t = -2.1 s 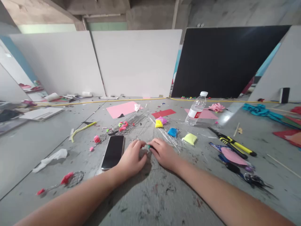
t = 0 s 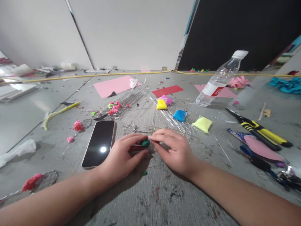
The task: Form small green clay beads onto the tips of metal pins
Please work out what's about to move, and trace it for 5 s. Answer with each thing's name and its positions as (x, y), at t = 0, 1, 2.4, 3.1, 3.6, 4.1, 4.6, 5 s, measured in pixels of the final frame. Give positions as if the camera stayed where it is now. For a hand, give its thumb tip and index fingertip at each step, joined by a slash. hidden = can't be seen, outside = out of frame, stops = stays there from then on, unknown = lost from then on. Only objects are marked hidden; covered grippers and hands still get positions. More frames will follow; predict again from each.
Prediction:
large green clay lump: (146, 144) (143, 145) hidden hidden hidden hidden (139, 150) (143, 153)
left hand: (147, 150)/(150, 140) (142, 149)/(147, 144) (139, 148)/(149, 146) (144, 155)/(148, 158) (143, 157)/(147, 159) (131, 145)/(133, 140) (147, 153)/(145, 144) (154, 167)/(142, 151)
right hand: (155, 141)/(148, 142) (156, 139)/(156, 143) (156, 138)/(151, 136) (153, 141)/(148, 142) (149, 163)/(143, 164) (151, 149)/(148, 150) (150, 151)/(147, 151) (146, 154)/(143, 152)

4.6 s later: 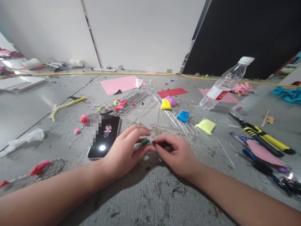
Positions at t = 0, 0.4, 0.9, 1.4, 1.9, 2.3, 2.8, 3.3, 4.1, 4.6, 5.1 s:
large green clay lump: (145, 143) (148, 146) (149, 140) (145, 141) (141, 140) (140, 137) (138, 132) stops
left hand: (152, 146)/(151, 137) (159, 160)/(148, 144) (152, 147)/(151, 133) (147, 144)/(151, 139) (138, 142)/(146, 138) (139, 141)/(146, 134) (149, 144)/(150, 148) (149, 146)/(150, 152) (152, 151)/(149, 158) (152, 155)/(148, 160) (151, 152)/(149, 159)
right hand: (155, 145)/(151, 146) (151, 148)/(148, 146) (154, 145)/(152, 145) (163, 133)/(162, 135) (155, 140)/(156, 141) (156, 138)/(153, 140) (151, 144)/(157, 146) (151, 148)/(160, 156) (156, 147)/(149, 147) (150, 155)/(147, 156) (154, 154)/(147, 154)

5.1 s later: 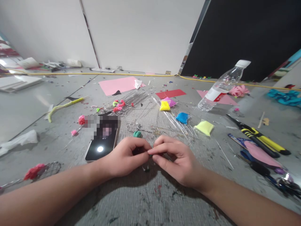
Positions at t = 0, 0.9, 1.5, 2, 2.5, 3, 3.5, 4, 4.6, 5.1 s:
left hand: (150, 154)/(148, 162) (152, 149)/(151, 155) (149, 154)/(146, 158) (151, 151)/(150, 156) (143, 139)/(144, 142) (135, 137)/(140, 136) (141, 144)/(145, 128) (151, 146)/(152, 151) (156, 149)/(155, 156) (154, 147)/(153, 154)
right hand: (154, 156)/(146, 157) (157, 150)/(152, 151) (155, 155)/(149, 157) (156, 153)/(150, 155) (164, 139)/(166, 150) (154, 157)/(156, 166) (153, 152)/(151, 153) (155, 151)/(160, 156) (155, 151)/(154, 152) (155, 151)/(151, 148)

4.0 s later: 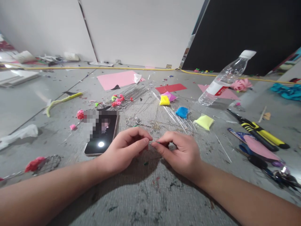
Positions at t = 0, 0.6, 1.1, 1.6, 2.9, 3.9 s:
left hand: (149, 139)/(150, 144) (154, 142)/(152, 149) (152, 141)/(151, 147) (142, 139)/(139, 143) (145, 142)/(151, 143) (151, 140)/(149, 145)
right hand: (153, 144)/(158, 149) (153, 145)/(152, 145) (153, 144)/(148, 142) (160, 142)/(157, 146) (155, 142)/(149, 142) (154, 151)/(146, 144)

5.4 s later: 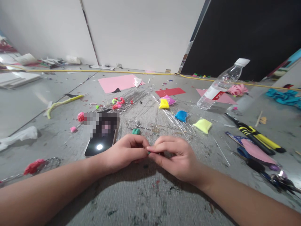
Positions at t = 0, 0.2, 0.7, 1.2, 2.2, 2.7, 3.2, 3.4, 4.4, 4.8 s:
small green clay bead: (146, 166) (146, 166) (146, 166) (146, 166) hidden hidden (167, 181) (164, 167) (152, 147) (153, 146)
small green clay bead: (149, 153) (149, 153) hidden hidden (164, 146) (160, 142) hidden hidden (162, 144) (155, 142)
left hand: (151, 154)/(146, 158) (150, 156)/(146, 158) (150, 154)/(145, 158) (151, 159)/(143, 161) (154, 155)/(146, 161) (143, 172)/(142, 169) (160, 178)/(167, 183) (163, 170)/(164, 173) (154, 151)/(150, 150) (154, 151)/(149, 149)
right hand: (150, 155)/(146, 155) (149, 156)/(146, 155) (153, 152)/(148, 155) (148, 158)/(150, 157) (165, 147)/(163, 147) (160, 141)/(160, 143) (165, 143)/(161, 142) (166, 144)/(162, 142) (163, 148)/(161, 146) (153, 148)/(153, 143)

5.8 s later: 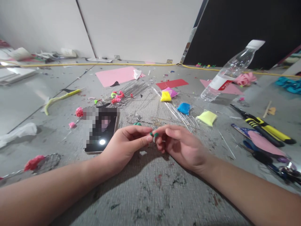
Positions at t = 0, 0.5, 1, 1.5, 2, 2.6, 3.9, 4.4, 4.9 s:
small green clay bead: (156, 135) (159, 134) (163, 138) (161, 138) (159, 139) (156, 137) (153, 135) (153, 137) (153, 139)
left hand: (154, 139)/(153, 133) (155, 138)/(152, 135) (157, 145)/(154, 140) (157, 143)/(149, 140) (157, 143)/(150, 139) (157, 142)/(152, 137) (154, 139)/(148, 135) (155, 142)/(148, 138) (156, 145)/(149, 141)
right hand: (165, 130)/(156, 134) (160, 134)/(158, 134) (164, 135)/(162, 139) (162, 132)/(162, 139) (160, 137)/(159, 138) (157, 135)/(157, 140) (154, 136)/(153, 138) (152, 139)/(150, 137) (152, 140)/(150, 138)

